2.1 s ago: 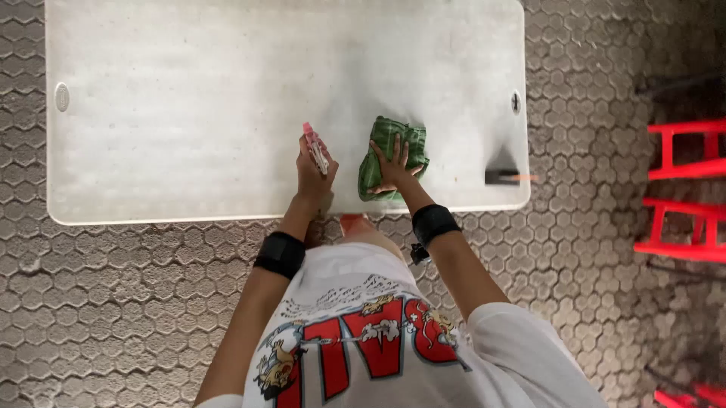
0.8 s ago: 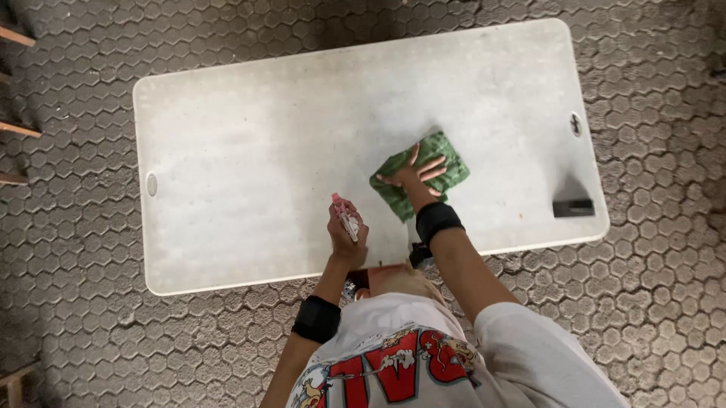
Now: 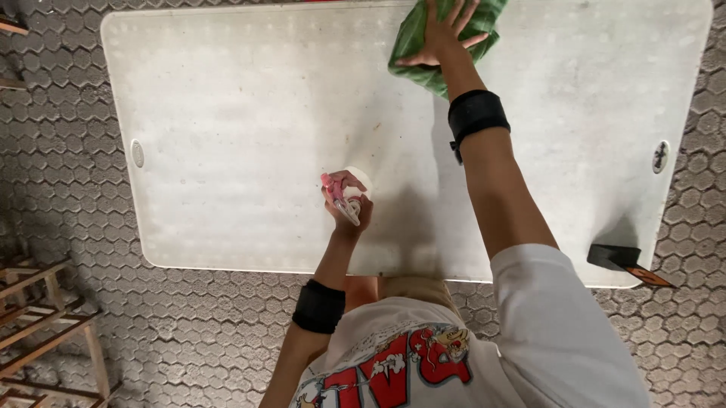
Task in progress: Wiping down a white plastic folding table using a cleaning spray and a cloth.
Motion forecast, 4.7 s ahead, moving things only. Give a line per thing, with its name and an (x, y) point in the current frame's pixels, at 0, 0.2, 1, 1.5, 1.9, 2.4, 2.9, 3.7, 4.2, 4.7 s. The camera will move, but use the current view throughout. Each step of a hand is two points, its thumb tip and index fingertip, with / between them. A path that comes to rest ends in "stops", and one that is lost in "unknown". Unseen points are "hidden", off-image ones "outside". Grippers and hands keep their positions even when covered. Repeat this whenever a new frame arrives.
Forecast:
green checked cloth: (446, 36) (446, 50) (425, 207) (427, 210) (423, 215) (417, 154) (401, 80) (403, 119) (406, 197) (415, 191)
white spray bottle with pink nozzle: (348, 195) (351, 197) (333, 235) (325, 244) (325, 229) (330, 223) (325, 211) (324, 220) (309, 224) (315, 232)
left hand: (360, 198)/(351, 178) (366, 195)/(349, 176) (348, 240)/(336, 217) (345, 245)/(327, 226) (343, 231)/(332, 214) (349, 224)/(332, 203) (338, 209)/(320, 192) (344, 222)/(322, 204) (333, 230)/(313, 209) (335, 236)/(318, 219)
right hand: (397, 65)/outside (410, 105)/(413, 29) (401, 243)/(396, 190) (410, 230)/(395, 195) (392, 243)/(392, 195) (386, 191)/(388, 130) (372, 108)/(377, 46) (370, 169)/(374, 101) (372, 228)/(379, 177) (436, 206)/(426, 193)

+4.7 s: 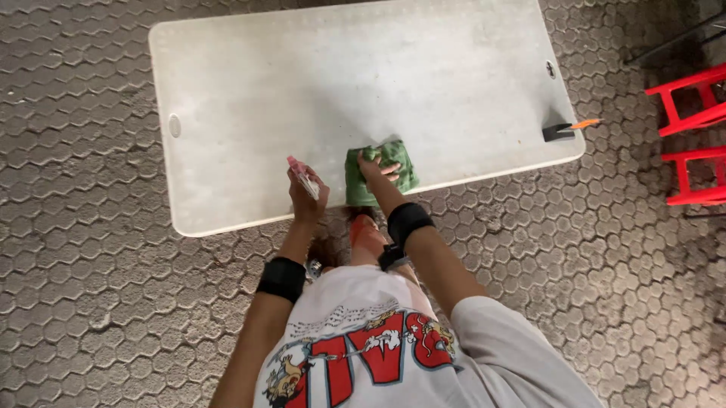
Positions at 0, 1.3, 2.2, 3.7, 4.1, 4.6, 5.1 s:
green checked cloth: (379, 171) (321, 78) (315, 127) (320, 141) (311, 89) (303, 59) (329, 125)
white spray bottle with pink nozzle: (306, 181) (255, 152) (250, 128) (248, 156) (249, 157) (252, 151) (267, 130)
left hand: (324, 183)/(307, 168) (266, 151)/(248, 140) (268, 126)/(244, 114) (267, 150)/(248, 138) (243, 147)/(245, 145) (265, 147)/(245, 137) (285, 133)/(265, 116)
right hand: (399, 174)/(389, 175) (294, 96)/(324, 58) (318, 151)/(290, 120) (295, 152)/(315, 109) (287, 109)/(303, 64) (289, 90)/(288, 39) (321, 156)/(309, 115)

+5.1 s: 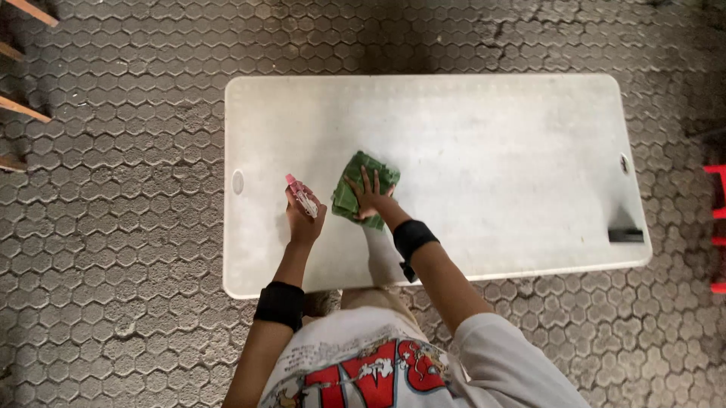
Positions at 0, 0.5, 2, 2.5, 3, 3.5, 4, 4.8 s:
green checked cloth: (364, 189) (365, 231) (357, 140) (341, 103) (342, 198) (334, 235) (329, 238) (313, 145)
white spray bottle with pink nozzle: (304, 199) (279, 223) (279, 226) (273, 210) (279, 221) (270, 222) (271, 232) (278, 249)
left hand: (321, 204)/(304, 185) (300, 228)/(282, 209) (293, 223)/(275, 211) (286, 209)/(268, 196) (299, 220)/(279, 204) (291, 224)/(274, 205) (285, 236)/(267, 219) (294, 248)/(282, 237)
right hand: (352, 220)/(346, 177) (337, 258)/(348, 215) (330, 134)/(350, 113) (313, 99)/(323, 77) (310, 206)/(317, 178) (304, 256)/(308, 218) (302, 251)/(299, 223) (287, 142)/(287, 119)

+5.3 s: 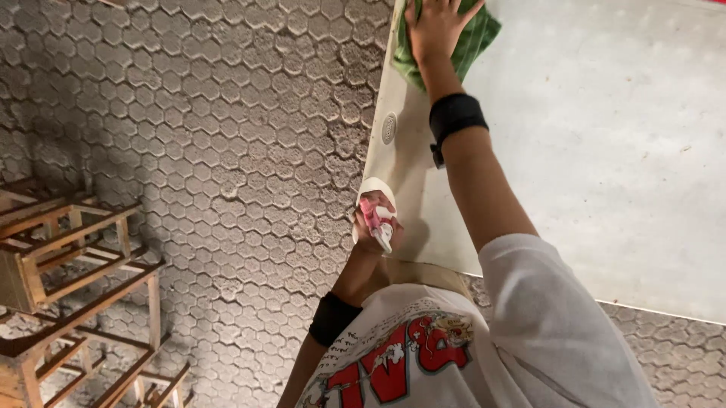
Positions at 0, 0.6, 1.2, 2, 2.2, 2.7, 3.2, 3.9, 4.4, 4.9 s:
green checked cloth: (427, 132) (402, 179) (397, 199) (352, 187) (355, 189) (350, 131) (367, 3) (341, 154) (324, 205) (323, 147)
white spray bottle with pink nozzle: (378, 215) (354, 225) (330, 234) (460, 210) (465, 232) (441, 177) (425, 141) (447, 157) (441, 192) (448, 208)
left hand: (395, 212)/(382, 197) (340, 209)/(357, 211) (348, 233)/(330, 218) (423, 218)/(429, 188) (391, 194)/(382, 163) (386, 140)/(375, 102) outside (358, 135)/(337, 116) (340, 180)/(327, 169) (343, 166)/(333, 128)

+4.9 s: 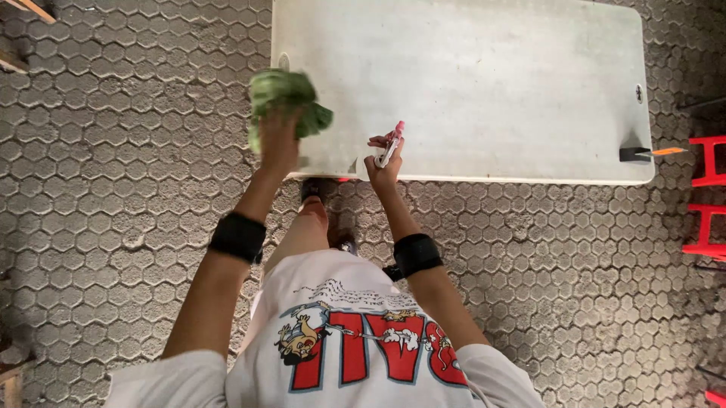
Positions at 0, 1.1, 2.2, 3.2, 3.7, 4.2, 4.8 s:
green checked cloth: (286, 105) (315, 70) (310, 142) (306, 146) (307, 91) (304, 16) (329, 59)
white spray bottle with pink nozzle: (383, 152) (379, 126) (386, 114) (392, 141) (391, 122) (393, 91) (396, 98)
left hand: (297, 141)/(288, 107) (333, 89)/(290, 47) (304, 164)/(349, 133) (335, 133)/(291, 127) (340, 97)/(301, 75) (347, 45)/(324, 17) (340, 97)/(355, 77)
right hand: (370, 155)/(385, 135) (371, 127)/(394, 103) (375, 115)/(396, 89) (382, 143)/(399, 121) (383, 119)/(402, 98) (384, 91)/(417, 67) (386, 99)/(414, 75)

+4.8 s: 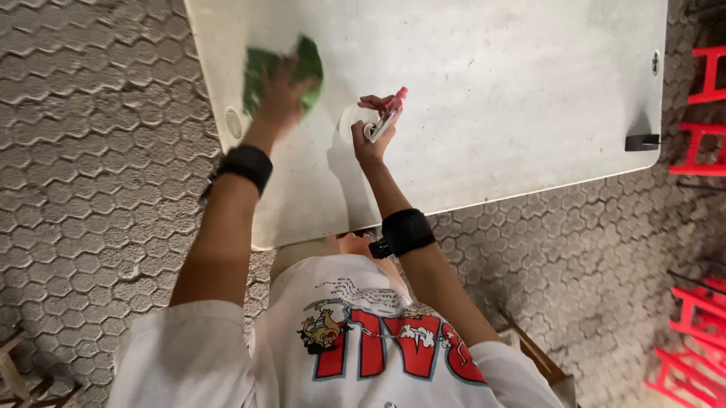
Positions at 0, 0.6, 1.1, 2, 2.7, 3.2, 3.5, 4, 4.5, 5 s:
green checked cloth: (282, 79) (298, 154) (284, 131) (242, 7) (270, 60) (310, 159) (300, 153) (297, 161) (284, 120) (253, 19)
white spray bottle with pink nozzle: (372, 122) (378, 144) (380, 135) (360, 78) (373, 85) (388, 120) (390, 131) (391, 149) (382, 114) (368, 81)
left hand: (306, 107)/(318, 80) (312, 186)/(321, 163) (307, 125)/(268, 111) (265, 7)/outside (285, 77)/(277, 34) (322, 170)/(324, 141) (317, 173)/(310, 146) (325, 176)/(318, 137) (315, 139)/(300, 96) (287, 28)/outside
right hand: (361, 123)/(390, 92) (367, 142)/(383, 123) (366, 135)/(385, 111) (353, 78)/(381, 46) (362, 85)/(391, 50) (375, 124)/(393, 99) (377, 132)/(392, 111) (380, 148)/(395, 123) (373, 116)/(391, 87) (359, 80)/(383, 48)

